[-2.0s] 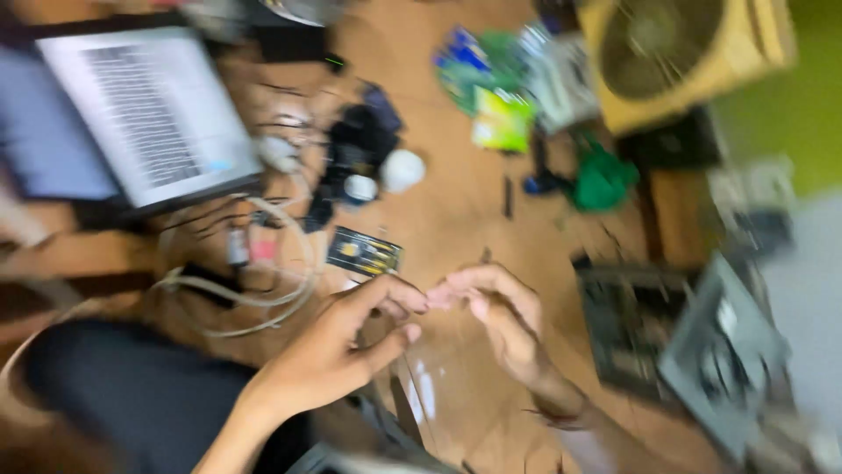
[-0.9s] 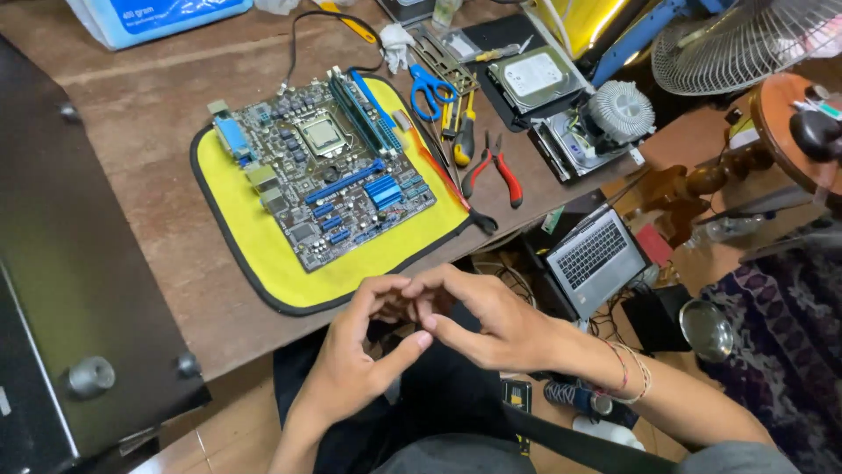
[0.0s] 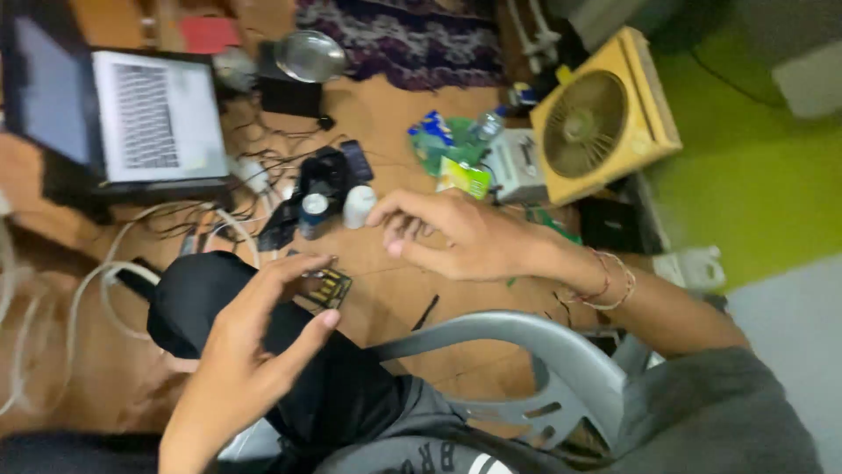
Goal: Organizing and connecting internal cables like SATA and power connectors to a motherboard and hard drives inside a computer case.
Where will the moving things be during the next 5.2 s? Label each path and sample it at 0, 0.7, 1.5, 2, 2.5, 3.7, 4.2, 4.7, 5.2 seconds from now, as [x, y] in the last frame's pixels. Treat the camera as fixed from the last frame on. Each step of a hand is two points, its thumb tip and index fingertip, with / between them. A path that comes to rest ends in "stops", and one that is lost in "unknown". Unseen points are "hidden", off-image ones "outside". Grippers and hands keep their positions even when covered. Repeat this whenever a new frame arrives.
black SATA cable: hidden [572, 306] [572, 306] [572, 306] [572, 306] [572, 306] [572, 306] [572, 306] [577, 280]
left hand: [330, 313]/[326, 259] [565, 262]/[567, 223] [629, 265]/[622, 259] [531, 309]/[542, 301] [540, 301]/[550, 295] [544, 298]/[546, 297] [552, 317]/[558, 312] [565, 306]/[567, 294] [591, 264]/[594, 259]
right hand: [387, 258]/[366, 236] [678, 303]/[632, 295] [619, 284]/[610, 282] [550, 298]/[560, 302] [544, 304]/[544, 314] [555, 307]/[553, 310] [579, 321]/[580, 321] [578, 315]/[581, 321] [576, 273]/[576, 275]

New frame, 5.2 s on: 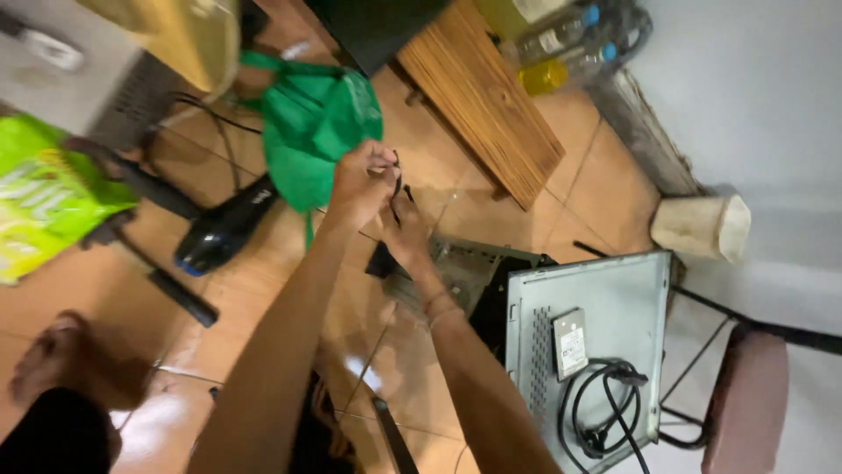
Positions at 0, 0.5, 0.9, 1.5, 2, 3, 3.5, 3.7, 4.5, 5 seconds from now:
black SATA cable: [396, 191] [182, 307] hidden hidden outside outside outside outside outside outside
left hand: [394, 174]/[392, 159] [83, 321]/[64, 318] unknown
right hand: [384, 202]/[389, 192] [175, 428]/[133, 429] unknown

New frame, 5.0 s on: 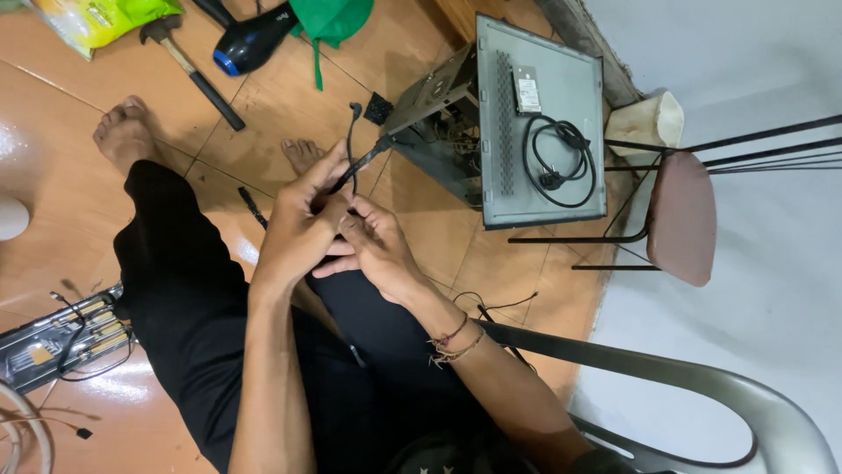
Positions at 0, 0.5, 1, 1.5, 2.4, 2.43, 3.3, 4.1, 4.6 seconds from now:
black SATA cable: [351, 178] [335, 172] [331, 166] [339, 159] [434, 86] [435, 86] [429, 45] [405, 99] [409, 115]
open computer case with loose side panel: [507, 125] [507, 125] [507, 125] [507, 125] [506, 136] [508, 137] [542, 106] [496, 87] [496, 87]
left hand: [344, 195]/[345, 136] [331, 191]/[333, 138] [319, 181]/[327, 136] [352, 203]/[335, 127] [430, 112]/[438, 73] [431, 111]/[440, 72] [423, 66]/[433, 30] [396, 112]/[410, 94] [402, 131]/[414, 115]
right hand: [339, 212]/[321, 199] [342, 206]/[329, 196] [350, 198]/[343, 175] [355, 192]/[343, 171] [486, 65]/[466, 114] [491, 62]/[467, 114] [527, 11]/[507, 31] [429, 115]/[438, 119] [433, 139]/[448, 123]

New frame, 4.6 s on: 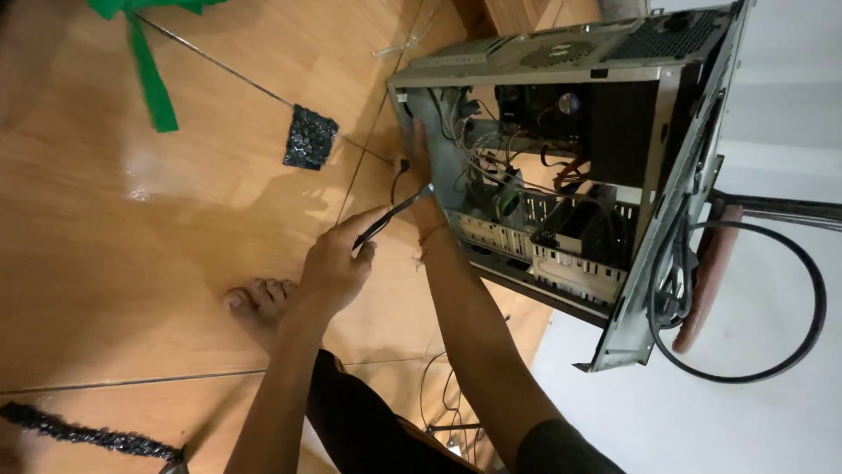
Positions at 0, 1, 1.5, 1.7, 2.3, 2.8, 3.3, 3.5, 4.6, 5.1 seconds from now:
black SATA cable: [385, 219] [320, 217] [321, 193] [310, 191] [182, 159] stops
black SATA cable with white label: hidden [366, 167] [347, 169] [340, 167] [248, 118] stops
left hand: [369, 246]/[392, 206] [334, 238]/[322, 205] [323, 226]/[317, 183] [308, 219]/[305, 182] [345, 221]/[307, 161] [375, 255]/[339, 171] [250, 205]/[223, 170] [230, 228]/[250, 193] [295, 235]/[311, 221] [248, 223]/[240, 192]
right hand: [395, 148]/[420, 120] [370, 206]/[361, 214] [390, 206]/[366, 206] [364, 209]/[340, 202] [328, 221]/[305, 180] [307, 231]/[287, 173] [260, 270]/[240, 179] [282, 298]/[217, 197] [329, 215]/[313, 139] [276, 226]/[267, 171]

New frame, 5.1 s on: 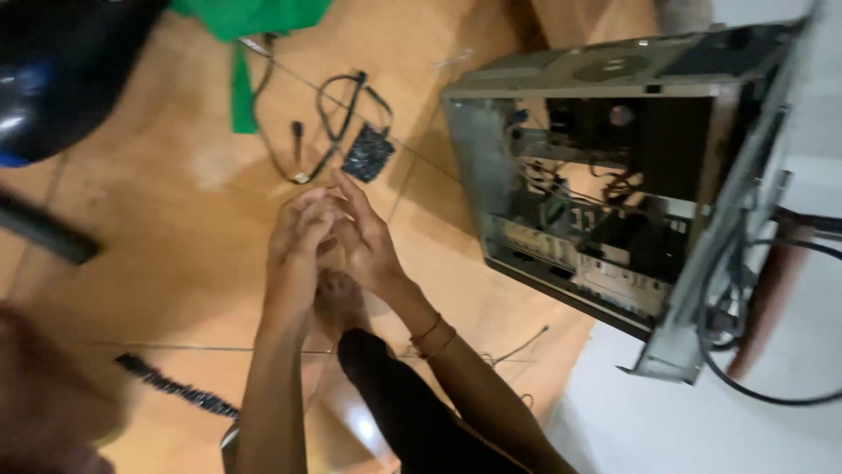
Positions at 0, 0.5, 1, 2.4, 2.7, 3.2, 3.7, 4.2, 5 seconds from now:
left hand: [323, 215]/[316, 190] [300, 223]/[295, 205] [305, 226]/[305, 209] [460, 230]/[460, 218] [457, 237]/[459, 226] [301, 271]/[316, 279] [292, 275]/[312, 278] [399, 243]/[403, 241] [459, 225]/[463, 212]
right hand: [341, 220]/[338, 172] [325, 213]/[312, 189] [327, 213]/[312, 198] [541, 205]/[522, 206] [544, 181]/[528, 185] [543, 183]/[533, 174] [527, 184]/[515, 182] [485, 204]/[474, 200] [456, 230]/[445, 230]

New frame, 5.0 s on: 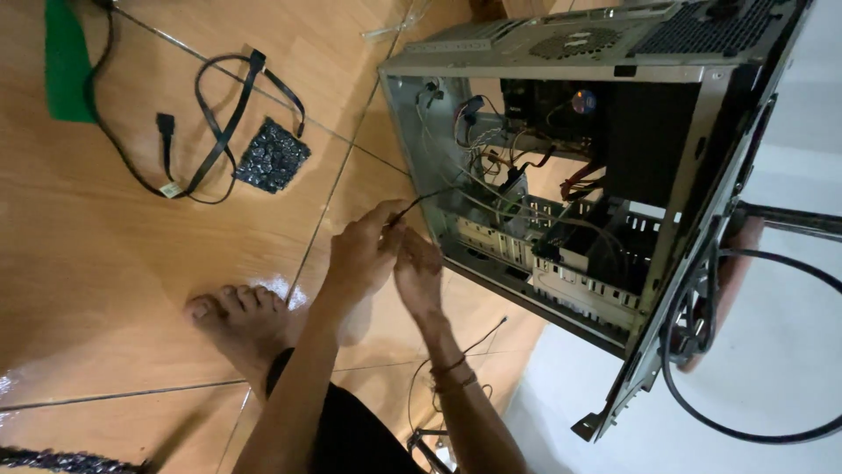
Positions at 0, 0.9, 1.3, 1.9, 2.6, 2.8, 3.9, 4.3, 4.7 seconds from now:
black SATA cable: [421, 200] [477, 176] [484, 177] [472, 182] [409, 172] [389, 179] [304, 315] [308, 416] outside
left hand: [404, 226]/[410, 209] [449, 191]/[455, 170] [455, 188]/[463, 167] [453, 193]/[463, 172] [378, 209]/[389, 187] [349, 213]/[372, 203] [197, 298]/[132, 229] [68, 327]/[74, 280] outside
right hand: [401, 232]/[390, 231] [545, 141]/[548, 158] [543, 150]/[538, 154] [553, 129]/[539, 139] [482, 174]/[529, 174] [454, 186]/[481, 154] [384, 227]/[373, 215] [411, 329]/[378, 283] [343, 399]/[379, 307]

